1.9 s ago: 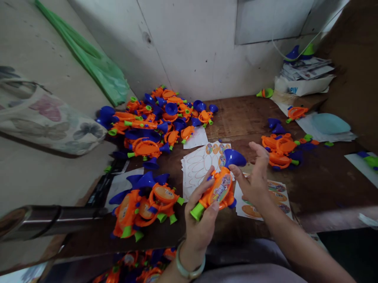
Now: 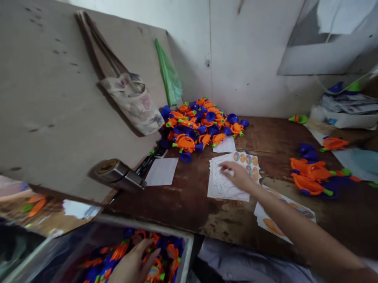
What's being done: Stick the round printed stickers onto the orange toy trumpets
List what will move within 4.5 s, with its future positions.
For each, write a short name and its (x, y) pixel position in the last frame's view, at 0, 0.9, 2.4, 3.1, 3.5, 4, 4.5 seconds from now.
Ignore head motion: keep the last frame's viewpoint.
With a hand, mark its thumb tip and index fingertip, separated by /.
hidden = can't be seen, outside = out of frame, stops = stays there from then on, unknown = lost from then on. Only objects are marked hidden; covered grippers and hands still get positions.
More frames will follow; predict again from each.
sheet of oval stickers: (239, 167) (244, 171) (240, 185) (240, 187) (238, 183) (234, 181) (240, 179)
colorful oval sticker: hidden (239, 180) (241, 195) (241, 197) (252, 180) (252, 169) (254, 181)
orange oval sticker: hidden (245, 189) (249, 204) (250, 205) (243, 209) (245, 195) (247, 195)
left hand: (154, 247)/(157, 248) (230, 183)/(222, 172) (237, 181)/(233, 177) (236, 181)/(233, 179) (231, 178)/(228, 176) (229, 175)/(227, 175) (237, 176)/(232, 174)
right hand: (218, 174)/(210, 173) (260, 165)/(262, 159) (251, 188)/(245, 185) (252, 190)/(247, 186) (258, 199)/(247, 206) (254, 189)/(254, 181) (258, 188)/(255, 188)

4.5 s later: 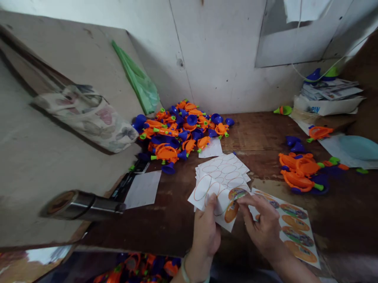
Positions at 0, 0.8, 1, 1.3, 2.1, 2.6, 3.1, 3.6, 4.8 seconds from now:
sheet of oval stickers: (216, 200) (220, 203) (220, 204) (222, 203) (228, 180) (218, 180) stops
orange toy trumpet: (166, 153) (166, 153) (166, 153) (166, 153) (166, 153) (165, 150) (221, 215) (218, 203) (223, 203)
colorful oval sticker: (237, 193) (244, 174) (239, 177) (245, 179) (238, 260) (236, 190) (236, 165) (253, 157) (256, 163)
orange oval sticker: (232, 211) (235, 210) (236, 211) (238, 218) (233, 274) (231, 231) (236, 208) (228, 209) (229, 205)
left hand: (218, 190)/(216, 186) (227, 197)/(218, 187) (226, 201)/(219, 188) (229, 201)/(220, 191) (230, 179)/(225, 173) (185, 156)/(185, 150) (227, 227)/(223, 195) (226, 215)/(213, 186) (226, 209)/(218, 193)
right hand: (243, 201)/(239, 202) (257, 199)/(259, 186) (248, 207)/(251, 186) (242, 205)/(244, 204) (244, 270)/(234, 270) (246, 220)/(265, 197) (236, 197)/(245, 167) (235, 197)/(261, 165) (238, 197)/(267, 171)

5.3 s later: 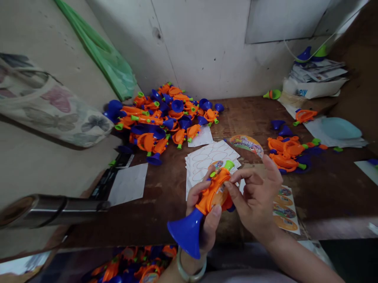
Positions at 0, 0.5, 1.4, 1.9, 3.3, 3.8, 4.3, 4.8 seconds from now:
sheet of oval stickers: (210, 167) (210, 167) (210, 167) (210, 167) (213, 177) (210, 192) (215, 199) (212, 192)
orange toy trumpet: (215, 193) (231, 190) (214, 185) (215, 183) (158, 190) stops
colorful oval sticker: (247, 144) (268, 187) (228, 186) (228, 184) hidden hidden hidden hidden
orange oval sticker: (220, 196) hidden hidden hidden (158, 190) stops
orange oval sticker: hidden hidden hidden hidden (220, 173) (215, 185) (218, 192) (219, 188)
colorful oval sticker: hidden hidden hidden hidden (224, 180) (219, 193) (226, 198) (227, 196)
orange oval sticker: hidden hidden hidden hidden (229, 188) (225, 202) hidden hidden
left hand: (215, 205)/(205, 185) (225, 186)/(232, 182) (223, 202)/(210, 176) (217, 196)/(211, 176) (196, 192)/(193, 177) (207, 171)/(207, 160) (217, 178)/(216, 168) (211, 168)/(206, 158)
right hand: (229, 181)/(261, 156) (264, 175)/(258, 178) (222, 189)/(237, 178) (221, 187)/(235, 179) (220, 175)/(221, 162) (222, 173)/(216, 167) (226, 182)/(217, 185) (231, 190)/(222, 179)

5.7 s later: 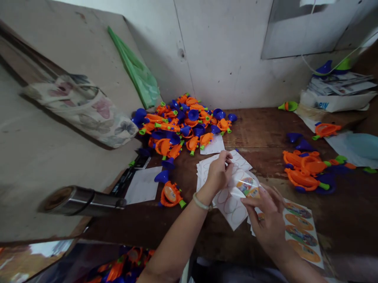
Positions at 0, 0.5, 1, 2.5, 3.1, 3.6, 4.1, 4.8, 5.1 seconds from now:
sheet of oval stickers: (235, 195) (219, 175) stops
orange toy trumpet: (193, 144) (192, 141) (207, 176) (238, 193) (237, 191) (235, 191) stops
colorful oval sticker: (248, 187) (253, 226) (254, 159) (272, 154) (269, 156) (270, 156) (272, 159) (274, 165) (243, 197)
orange oval sticker: hidden hidden (231, 222) (241, 197) (241, 195) (239, 197) (237, 198) hidden hidden
colorful oval sticker: (237, 190) (236, 182) stops
left hand: (231, 168)/(233, 162) (203, 138)/(198, 135) (202, 160)/(206, 162) (240, 207)/(229, 189) (238, 201)/(230, 188) (234, 203)/(228, 193) (232, 204)/(226, 195) (244, 210)/(223, 176) (234, 205)/(226, 182)
right hand: (249, 202)/(244, 197) (245, 217)/(246, 203) (244, 201)/(264, 169) (248, 191)/(281, 167) (247, 191)/(281, 168) (247, 186)/(279, 168) unknown

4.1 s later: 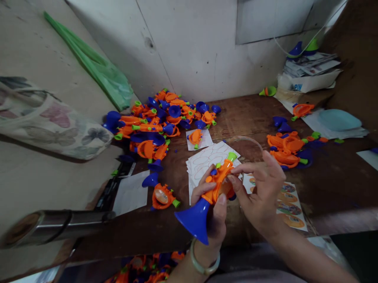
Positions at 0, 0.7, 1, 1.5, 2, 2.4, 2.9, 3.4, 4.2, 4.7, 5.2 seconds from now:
sheet of oval stickers: (207, 168) (207, 168) (207, 168) (207, 168) (207, 168) (207, 168) (207, 168) (214, 177) (218, 190) (222, 190) (221, 197)
orange toy trumpet: (217, 182) (221, 184) (220, 184) (219, 185) (218, 183) (217, 184) (207, 190) (170, 198) (175, 196) stops
colorful oval sticker: (251, 145) (253, 150) (227, 186) (222, 187) (222, 185) (220, 186) (214, 190) (197, 192) (176, 194) stops
colorful oval sticker: (224, 172) (224, 172) (224, 172) (224, 172) (224, 172) (224, 172) (224, 172) (226, 173) (225, 190) (226, 197) (244, 170)
orange oval sticker: hidden hidden hidden hidden hidden hidden hidden (230, 181) (233, 196) (236, 204) (233, 197)
left hand: (220, 194)/(213, 186) (233, 197)/(210, 169) (223, 195)/(213, 174) (226, 200)/(216, 178) (219, 191)/(216, 178) (219, 194)/(215, 181) (206, 197)/(207, 184) (190, 210)/(194, 184) (211, 165)/(213, 159) (208, 162)/(207, 157) (204, 158)/(203, 155)

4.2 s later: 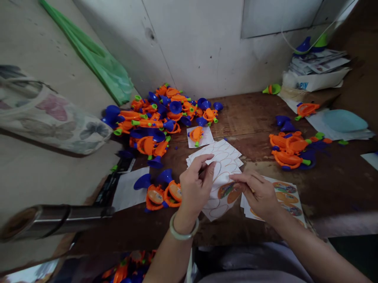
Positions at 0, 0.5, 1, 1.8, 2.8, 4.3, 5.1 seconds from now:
sheet of oval stickers: (220, 191) (225, 191) (223, 199) (224, 179) (219, 166) stops
orange toy trumpet: (197, 134) (197, 134) (197, 134) (197, 134) (215, 178) (229, 185) (226, 187)
colorful oval sticker: (226, 189) (227, 197) (247, 170) (258, 180) (256, 151) (265, 152) (292, 125)
orange oval sticker: (234, 196) (237, 204) (234, 197) (241, 191) (237, 195) (236, 190) (229, 187)
left hand: (213, 163)/(214, 158) (209, 161)/(208, 155) (205, 157)/(204, 153) (210, 153)/(210, 150) (203, 170)/(205, 162) (230, 193)/(224, 188) (224, 192)/(213, 188)
right hand: (239, 181)/(226, 179) (248, 192)/(236, 205) (242, 189)/(242, 169) (254, 193)/(247, 192) (243, 180)/(272, 148) (245, 179)/(280, 156) (255, 160)/(288, 136)

